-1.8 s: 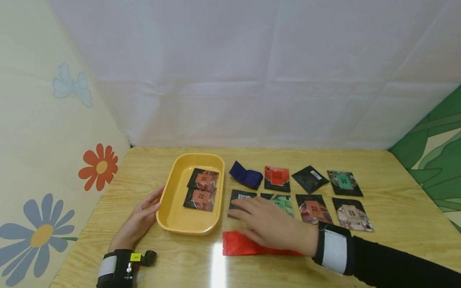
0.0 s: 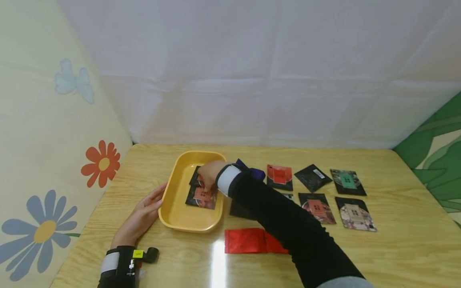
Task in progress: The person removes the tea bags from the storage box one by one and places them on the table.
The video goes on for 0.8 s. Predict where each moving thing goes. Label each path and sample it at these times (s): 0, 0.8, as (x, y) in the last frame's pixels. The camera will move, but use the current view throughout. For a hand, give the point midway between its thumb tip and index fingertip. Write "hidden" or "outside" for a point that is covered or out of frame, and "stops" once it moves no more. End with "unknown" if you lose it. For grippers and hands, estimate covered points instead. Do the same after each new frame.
right hand: (215, 186) (215, 176)

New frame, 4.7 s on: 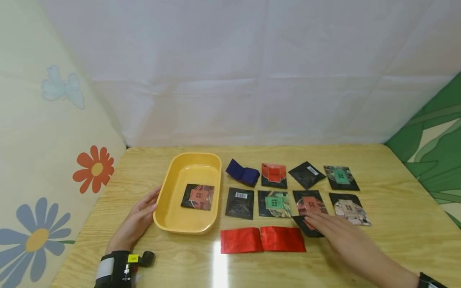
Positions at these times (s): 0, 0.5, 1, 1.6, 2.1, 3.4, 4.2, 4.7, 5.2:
black tea bag with red label: (309, 226) (317, 235) (319, 241) (320, 241) (321, 246) stops
right hand: (326, 228) (334, 240) (325, 250) (324, 245) (317, 237) (266, 221) (237, 205) (221, 204) (209, 207)

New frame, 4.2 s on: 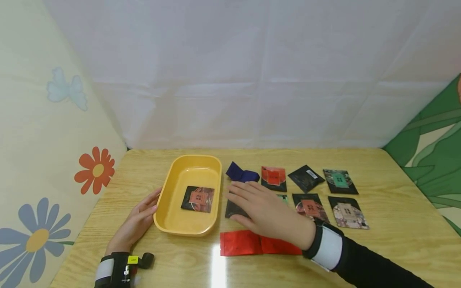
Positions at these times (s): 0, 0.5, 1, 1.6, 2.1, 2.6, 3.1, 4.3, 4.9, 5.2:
black tea bag with red label: (197, 199) (197, 199) (197, 199) (197, 199) (197, 199) (191, 200) (191, 200) (200, 201) (229, 211) (248, 222)
right hand: (237, 207) (222, 205) (209, 208) (198, 207) (195, 207) (199, 208) (199, 205) (206, 207) (235, 218) (253, 226)

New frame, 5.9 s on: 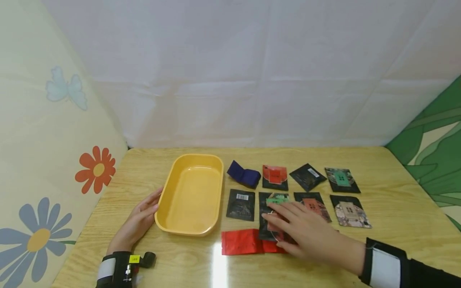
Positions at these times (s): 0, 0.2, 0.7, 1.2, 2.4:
black tea bag with red label: (273, 226) (283, 229) (300, 231) (330, 233) (363, 246)
right hand: (279, 231) (287, 233) (304, 239) (325, 237) (363, 250)

